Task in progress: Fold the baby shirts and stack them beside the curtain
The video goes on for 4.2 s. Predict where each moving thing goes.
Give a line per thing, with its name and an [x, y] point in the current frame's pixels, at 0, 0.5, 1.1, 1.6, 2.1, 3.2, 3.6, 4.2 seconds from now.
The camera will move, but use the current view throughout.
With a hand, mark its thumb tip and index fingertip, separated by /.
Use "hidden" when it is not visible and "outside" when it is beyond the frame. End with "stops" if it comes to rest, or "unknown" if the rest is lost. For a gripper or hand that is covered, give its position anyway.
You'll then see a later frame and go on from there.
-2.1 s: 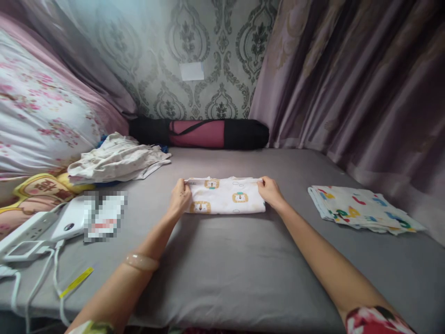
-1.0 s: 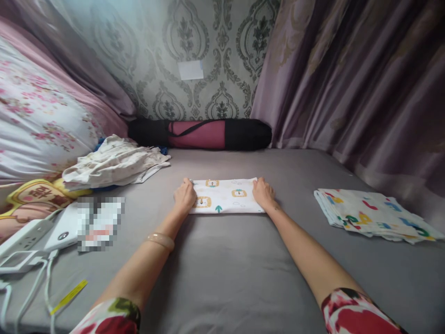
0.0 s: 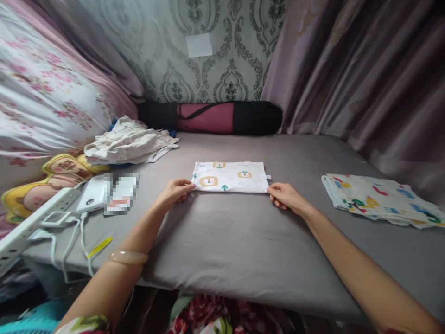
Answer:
left hand: [198, 186]/[193, 187] [197, 188]/[190, 191] [218, 178]/[221, 174] [226, 182]/[224, 171] [225, 173]/[225, 165] [213, 173]/[208, 166] [206, 173]/[205, 168] [199, 174]/[201, 168]
right hand: [267, 189]/[268, 193] [263, 190]/[268, 195] [238, 176]/[234, 170] [229, 182]/[224, 171] [227, 175]/[225, 166] [246, 174]/[248, 165] [241, 172]/[243, 163] [211, 173]/[215, 163]

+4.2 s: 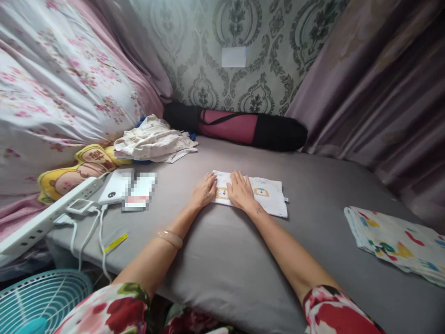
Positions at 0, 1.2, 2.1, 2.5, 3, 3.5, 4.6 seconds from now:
white lion-print baby shirt: [249, 193] [249, 193] [249, 193] [249, 193] [249, 193] [247, 191] [270, 164]
left hand: [215, 184]/[217, 177] [207, 176]/[211, 172] [237, 187]/[235, 177] [236, 187]/[232, 177] [231, 186]/[226, 176] [227, 179]/[225, 174] [234, 156]/[236, 154]
right hand: [228, 185]/[232, 176] [212, 182]/[214, 172] [248, 188]/[251, 178] [252, 189]/[255, 180] [265, 191]/[269, 183] [270, 185]/[268, 183] [305, 179]/[294, 171]

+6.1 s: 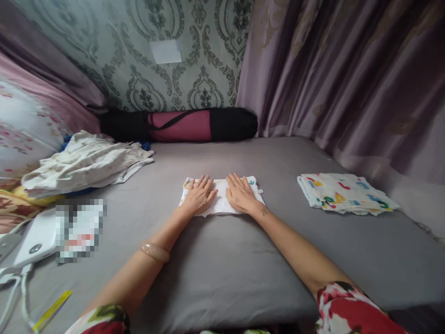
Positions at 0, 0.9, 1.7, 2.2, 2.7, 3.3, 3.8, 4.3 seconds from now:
left hand: [216, 192]/[215, 182] [205, 190]/[199, 181] [191, 192]/[192, 184] [187, 188]/[191, 182] [176, 185]/[183, 180] [176, 184]/[182, 179] [175, 184]/[181, 179] [201, 191]/[202, 181]
right hand: [227, 190]/[227, 179] [240, 188]/[242, 179] [221, 193]/[225, 181] [206, 190]/[212, 180] [196, 191]/[201, 180] [187, 192]/[193, 180] [179, 194]/[184, 181] [224, 190]/[228, 178]

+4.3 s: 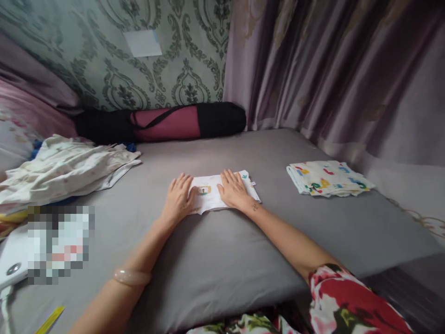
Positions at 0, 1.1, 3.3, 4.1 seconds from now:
white lion-print baby shirt: [215, 191] [216, 192] [349, 172] [335, 175]
left hand: [195, 189]/[195, 179] [185, 186]/[180, 184] [320, 164]/[314, 165] [301, 181]/[295, 178]
right hand: [218, 186]/[221, 174] [249, 181]/[248, 174] [376, 163]/[368, 159] [365, 174]/[361, 167]

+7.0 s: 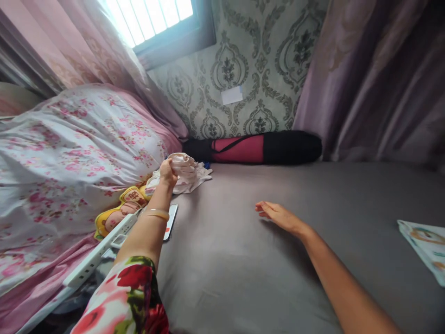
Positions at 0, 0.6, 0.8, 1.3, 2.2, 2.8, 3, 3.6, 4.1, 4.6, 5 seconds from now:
pale pink dotted long-sleeve baby shirt: [182, 169] [255, 184] [260, 192] [299, 218] [294, 226] [294, 225] [294, 225] [276, 209] [260, 175] [271, 206] [268, 181]
left hand: [173, 157]/[176, 157] [258, 152]/[250, 156] [268, 158]/[258, 164] [279, 198]/[271, 200] [269, 197]/[269, 205] [274, 199]/[270, 207] [276, 202]/[270, 206] [244, 173]/[236, 175] [225, 138]/[222, 142] [231, 156]/[227, 160] [234, 151]/[230, 155]
right hand: [259, 202]/[252, 208] [271, 197]/[271, 183] [276, 193]/[272, 189] [330, 185]/[335, 188] [326, 206]/[320, 198] [324, 197]/[323, 199] [331, 197]/[329, 198] [317, 183]/[319, 188] [306, 135]/[310, 139] [324, 164]/[321, 167] [307, 141]/[307, 147]

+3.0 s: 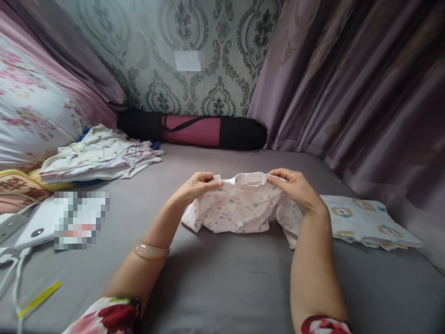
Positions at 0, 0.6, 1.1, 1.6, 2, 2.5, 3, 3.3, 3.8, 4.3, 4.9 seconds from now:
pale pink dotted long-sleeve baby shirt: [238, 203] [222, 190] [207, 155] [215, 187] [217, 163] [210, 162] [208, 264] [213, 246] [214, 220] [215, 205] [214, 204]
left hand: [224, 183]/[219, 187] [188, 152]/[180, 154] [163, 103]/[159, 108] [171, 128]/[168, 134] [179, 124]/[176, 130] [152, 123]/[153, 123] [138, 183]/[147, 176] [188, 186]/[189, 191] [194, 173]/[193, 177] [198, 167]/[198, 168] [205, 165]/[203, 166]
right hand: [267, 177]/[266, 178] [258, 165]/[259, 169] [254, 115]/[257, 122] [264, 145]/[262, 149] [255, 122]/[255, 130] [263, 132]/[259, 129] [267, 182]/[258, 179] [237, 192]/[237, 195] [233, 178]/[235, 180] [231, 169]/[232, 168] [227, 167]/[227, 165]

